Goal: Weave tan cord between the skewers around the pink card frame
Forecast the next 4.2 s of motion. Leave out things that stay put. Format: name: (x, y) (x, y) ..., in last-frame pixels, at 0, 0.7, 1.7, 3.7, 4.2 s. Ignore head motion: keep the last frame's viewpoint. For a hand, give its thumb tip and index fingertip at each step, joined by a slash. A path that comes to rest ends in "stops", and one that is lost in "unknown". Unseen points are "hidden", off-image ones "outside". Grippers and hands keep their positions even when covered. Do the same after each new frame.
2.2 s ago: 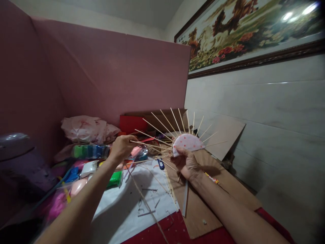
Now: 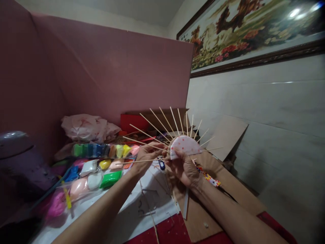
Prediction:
tan cord: (143, 190) (147, 202) (143, 190) stops
left hand: (165, 151)/(168, 148) (172, 153)/(170, 154) (166, 152)/(169, 150) (161, 150)/(162, 153) (159, 148)/(157, 149)
right hand: (174, 150)/(173, 149) (181, 144)/(179, 146) (175, 149)/(173, 150) (176, 152)/(177, 150) (173, 155)/(173, 151)

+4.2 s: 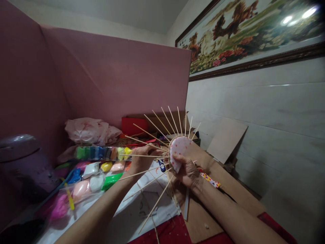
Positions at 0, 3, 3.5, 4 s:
pink dotted card frame with skewers: (180, 150) (190, 154) (154, 158) (148, 161)
tan cord: (143, 193) hidden hidden (170, 161)
left hand: (159, 150)/(157, 151) (173, 152)/(178, 155) (153, 143)/(157, 146) (150, 148)/(152, 147)

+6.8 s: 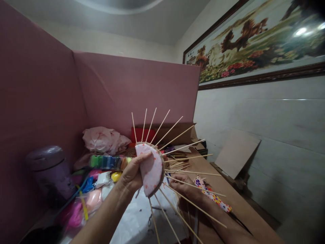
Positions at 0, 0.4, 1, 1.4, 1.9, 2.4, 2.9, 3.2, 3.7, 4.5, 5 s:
pink dotted card frame with skewers: (151, 168) (147, 165) (138, 162) (135, 160) (141, 162) (147, 163) (146, 157) (142, 155) (132, 152) (141, 154) (146, 158)
tan cord: (169, 177) (172, 176) (197, 194) (197, 200) (172, 184) (168, 186) (169, 180) (170, 177) (196, 199) (165, 187) (164, 192)
left hand: (151, 156)/(154, 154) (147, 153)/(150, 153) (141, 153)/(143, 151) (137, 149)/(139, 148) (141, 148)/(146, 147) (146, 150)/(151, 149) (149, 152)/(153, 150) (145, 152)/(150, 148) (140, 153)/(143, 149) (144, 148)/(147, 148) (149, 150)/(153, 151)
right hand: (172, 183)/(171, 184) (173, 180)/(176, 183) (194, 163)/(199, 171) (189, 171)/(195, 176) (172, 188)/(175, 194) (168, 201)/(170, 204) (169, 184)/(172, 192) (171, 182)/(174, 187) (190, 166)/(193, 174) (167, 202)/(171, 205) (169, 217)/(171, 219)

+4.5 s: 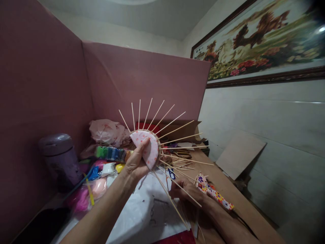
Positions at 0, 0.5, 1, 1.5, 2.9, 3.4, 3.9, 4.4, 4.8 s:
pink dotted card frame with skewers: (147, 147) (152, 151) (149, 149) (140, 144) (149, 151) (151, 151) (143, 148) (146, 148) (150, 151)
tan cord: (168, 180) (167, 185) (166, 185) (174, 178) (163, 189) (161, 189) (160, 189) (157, 190) (157, 193)
left hand: (149, 141)/(153, 141) (155, 144)/(159, 145) (152, 142)/(156, 143) (148, 145)/(149, 140) (153, 144)/(159, 146) (155, 145)/(163, 148) (145, 142)/(151, 142) (153, 147)/(153, 144) (156, 148)/(160, 147)
right hand: (169, 194)/(174, 198) (171, 209)/(173, 211) (169, 198)/(171, 200) (174, 181)/(176, 186) (159, 222)/(161, 225) (161, 214)/(160, 216) (161, 214)/(163, 217) (159, 212)/(148, 205) (158, 215)/(147, 207)

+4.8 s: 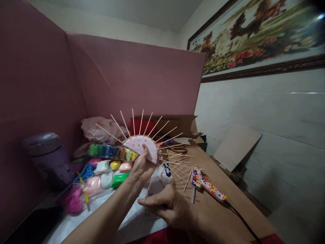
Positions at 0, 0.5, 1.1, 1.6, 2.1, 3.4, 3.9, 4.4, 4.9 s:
pink dotted card frame with skewers: (142, 147) (146, 147) (133, 140) (125, 139) (129, 142) (152, 154) stops
tan cord: (149, 188) (157, 172) (165, 158) (172, 165) (176, 160) (207, 211) stops
left hand: (148, 144)/(153, 143) (151, 146)/(159, 150) (138, 137)/(144, 138) (128, 133)/(135, 135) (135, 138)/(140, 140) (157, 151)/(159, 161) (155, 150)/(160, 162) (155, 151)/(158, 158) (158, 156)/(160, 162)
right hand: (150, 210)/(139, 203) (161, 190)/(151, 178) (175, 164)/(170, 154) (172, 168)/(172, 171) (177, 162)/(176, 163) (184, 155)/(184, 157) stops

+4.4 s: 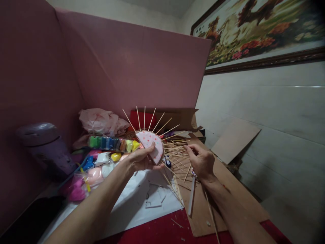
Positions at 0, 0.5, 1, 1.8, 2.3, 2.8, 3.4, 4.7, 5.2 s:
pink dotted card frame with skewers: (151, 146) (152, 147) (150, 146) (137, 137) (165, 149) (163, 145) (149, 142) (189, 168) (189, 174)
tan cord: (208, 201) (208, 201) (209, 200) (204, 199) (184, 171) (178, 183) (172, 183) (169, 170) (169, 169)
left hand: (156, 143)/(159, 150) (159, 148)/(160, 154) (156, 145)/(157, 151) (143, 136)/(147, 139) (169, 150)/(174, 158) (166, 144)/(174, 147) (159, 141)/(166, 148) (174, 164)/(173, 160) (175, 171)/(177, 162)
right hand: (187, 146)/(188, 149) (186, 146)/(186, 149) (187, 146)/(187, 147) (181, 151)/(180, 152) (181, 150)/(181, 153) (174, 156)/(173, 157) (167, 157)/(165, 163) (185, 145)/(182, 151) (181, 151)/(180, 151)

